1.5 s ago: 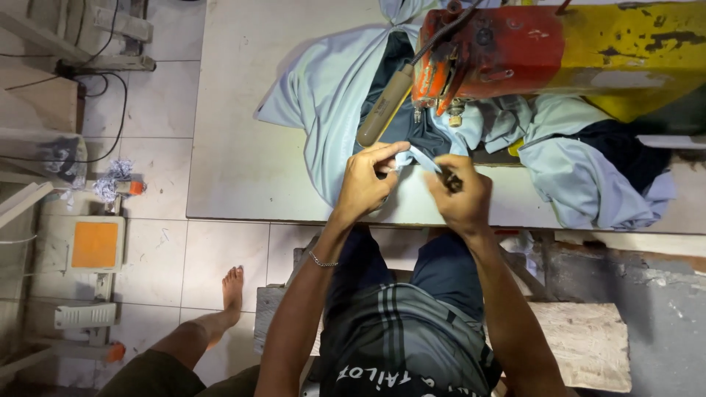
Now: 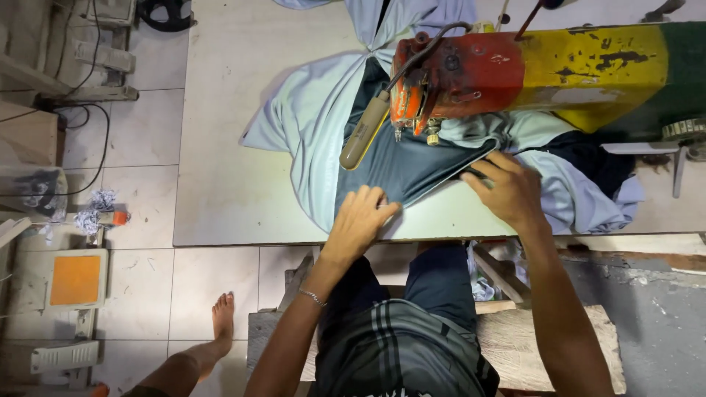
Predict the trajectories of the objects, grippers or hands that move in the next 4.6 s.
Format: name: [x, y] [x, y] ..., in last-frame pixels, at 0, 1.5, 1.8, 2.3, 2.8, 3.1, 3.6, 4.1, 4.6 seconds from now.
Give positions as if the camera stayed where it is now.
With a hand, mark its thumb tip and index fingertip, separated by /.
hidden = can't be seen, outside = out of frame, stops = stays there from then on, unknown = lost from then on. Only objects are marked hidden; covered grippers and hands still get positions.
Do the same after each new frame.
light blue and dark navy shirt: [364, 138] [356, 137] [352, 142] [350, 145] [349, 145] [352, 142] [347, 138] [348, 135] [348, 119]
left hand: [384, 212]/[392, 213] [397, 199]/[392, 188] [388, 200]/[391, 197] [389, 205]/[391, 203] [397, 180]/[401, 167] [398, 196]/[399, 173] [397, 205]/[402, 178] [393, 205]/[405, 185] [393, 192]/[408, 172]
right hand: [466, 177]/[471, 168] [402, 196]/[407, 190] [408, 200]/[407, 196] [413, 199]/[408, 200] [404, 216]/[398, 209] [397, 199]/[399, 197] [401, 191]/[400, 163] [401, 204]/[410, 157] [407, 191]/[416, 142]

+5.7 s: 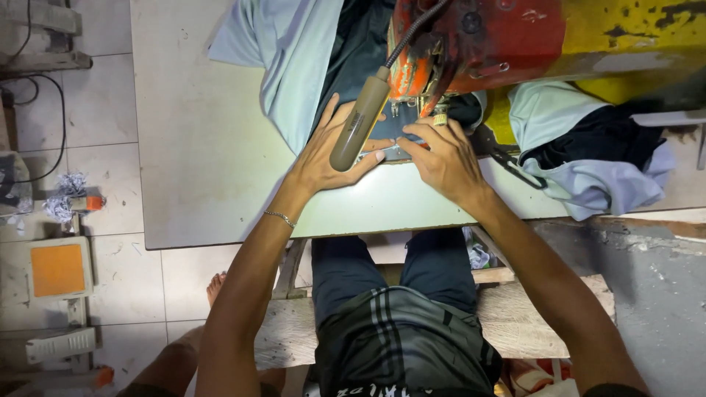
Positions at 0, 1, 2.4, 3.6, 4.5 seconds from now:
light blue and dark navy shirt: [325, 61] [316, 29] [315, 83] [359, 5] [359, 5]
light blue and dark navy shirt: [590, 149] [590, 149] [590, 149] [651, 165] [244, 135]
black thread snips: [518, 172] [518, 172] [518, 172] [518, 172] [525, 152]
left hand: [381, 156]/[392, 148] [374, 136]/[372, 132] [342, 31]/[333, 57] [387, 214]/[395, 200] [313, 189]/[305, 174]
right hand: [411, 147]/[401, 143] [410, 141]/[403, 125] [423, 142]/[422, 124] [704, 208]/outside [520, 155]/[528, 146]

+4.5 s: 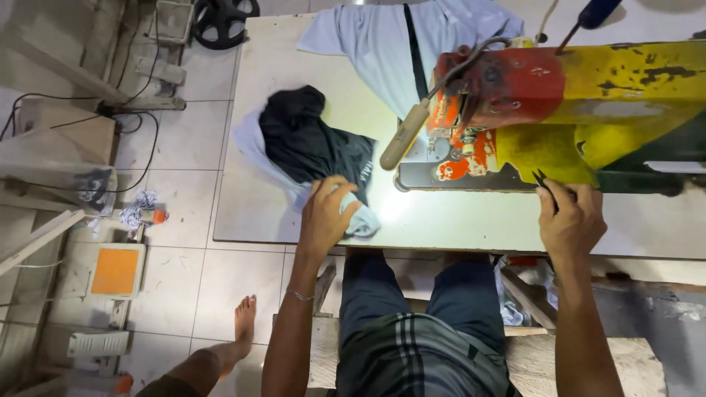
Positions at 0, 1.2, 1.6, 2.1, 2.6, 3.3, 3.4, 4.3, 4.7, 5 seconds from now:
light blue and dark navy shirt: [307, 154] [370, 221] [387, 323] [433, 260] [438, 240] [435, 237] [434, 235] [435, 225] [432, 227] [429, 227]
left hand: [356, 200]/[351, 187] [344, 227]/[331, 224] [261, 324]/[237, 332] [388, 178]/[387, 165] [442, 230]/[438, 186] [443, 243]/[433, 183] [442, 222]/[433, 183] [439, 198]/[438, 161] [435, 201]/[435, 166] [427, 206]/[438, 173]
right hand: [540, 188]/[548, 180] [450, 210]/[443, 199] [519, 266]/[519, 274] [487, 177]/[491, 170] [434, 206]/[435, 182] [427, 231]/[438, 181] [433, 224]/[440, 183] [437, 206]/[444, 158] [432, 210]/[440, 160] [433, 212]/[444, 157]

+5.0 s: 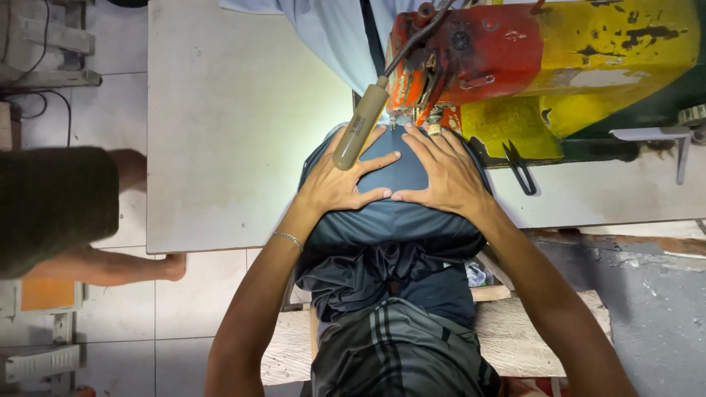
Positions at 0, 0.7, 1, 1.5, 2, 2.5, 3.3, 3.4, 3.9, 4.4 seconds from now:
black thread snips: [520, 169] [520, 169] [520, 169] [520, 169] [520, 169] [520, 169] [393, 145] [396, 142] [402, 149] [390, 139]
left hand: [389, 194]/[398, 156] [389, 185]/[399, 151] [391, 171]/[400, 138] [370, 117]/[375, 102] [372, 111]/[371, 112] [379, 112]/[376, 97] [359, 139]/[359, 137] [358, 131]/[361, 128] [373, 127]/[368, 136] [365, 132]/[361, 140]
right hand: [395, 198]/[404, 136] [397, 188]/[403, 124] [399, 173]/[406, 113] [401, 175]/[410, 137] [398, 177]/[408, 139] [402, 176]/[411, 143] [389, 156]/[400, 146] [390, 153]/[401, 144] [393, 152]/[404, 140] [384, 138]/[390, 132]

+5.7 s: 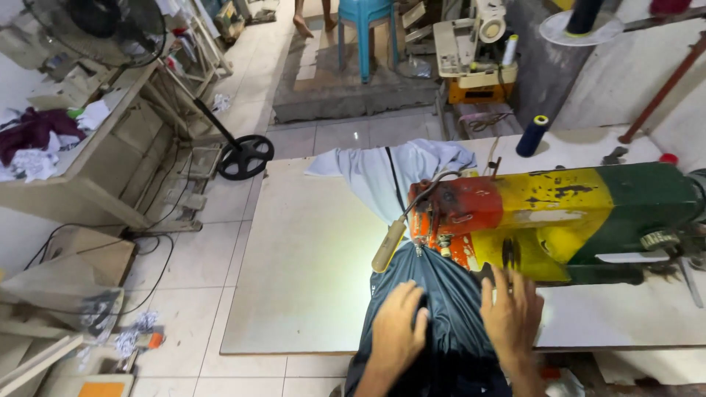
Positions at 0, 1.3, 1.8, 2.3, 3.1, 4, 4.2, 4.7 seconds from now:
light blue and dark navy shirt: [430, 303] [421, 313] [434, 318] [431, 317] [431, 314] [432, 320] [434, 319] [429, 315]
left hand: [423, 309]/[420, 288] [384, 311]/[379, 282] [419, 308]/[420, 281] [430, 329]/[420, 283] [432, 328]/[421, 280] [435, 326]/[424, 279] [433, 321]/[424, 276] [431, 309]/[422, 267]
right hand: [487, 283]/[498, 265] [422, 318]/[415, 286] [435, 310]/[427, 286] [425, 314]/[422, 280] [427, 315]/[428, 276] [428, 318]/[432, 269] [427, 313]/[431, 264] [428, 303]/[432, 255]

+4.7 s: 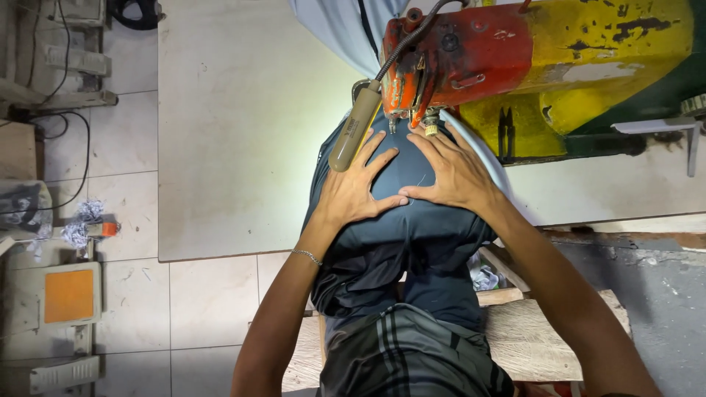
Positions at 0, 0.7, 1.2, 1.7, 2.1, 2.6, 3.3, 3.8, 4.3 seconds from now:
light blue and dark navy shirt: [347, 24] [347, 24] [347, 24] outside outside [270, 59] [266, 88] [278, 92] [230, 247]
black thread snips: [506, 133] [506, 133] [506, 133] [506, 133] [521, 125] [460, 142] [361, 170] [413, 171] [459, 171]
left hand: [405, 204]/[396, 153] [399, 176]/[378, 120] [402, 190]/[398, 161] [355, 41]/[381, 16] [328, 63]/[330, 55] [322, 154]/[324, 151] [332, 162]/[342, 162] [332, 168]/[340, 170] [251, 303]/[229, 316]
right hand: [401, 195]/[409, 135] [388, 163]/[413, 120] [404, 168]/[398, 139] [420, 177]/[413, 162] [515, 133]/[523, 129] [355, 161]/[365, 152] [356, 174]/[363, 163] [351, 170]/[357, 165] [449, 166]/[463, 161]

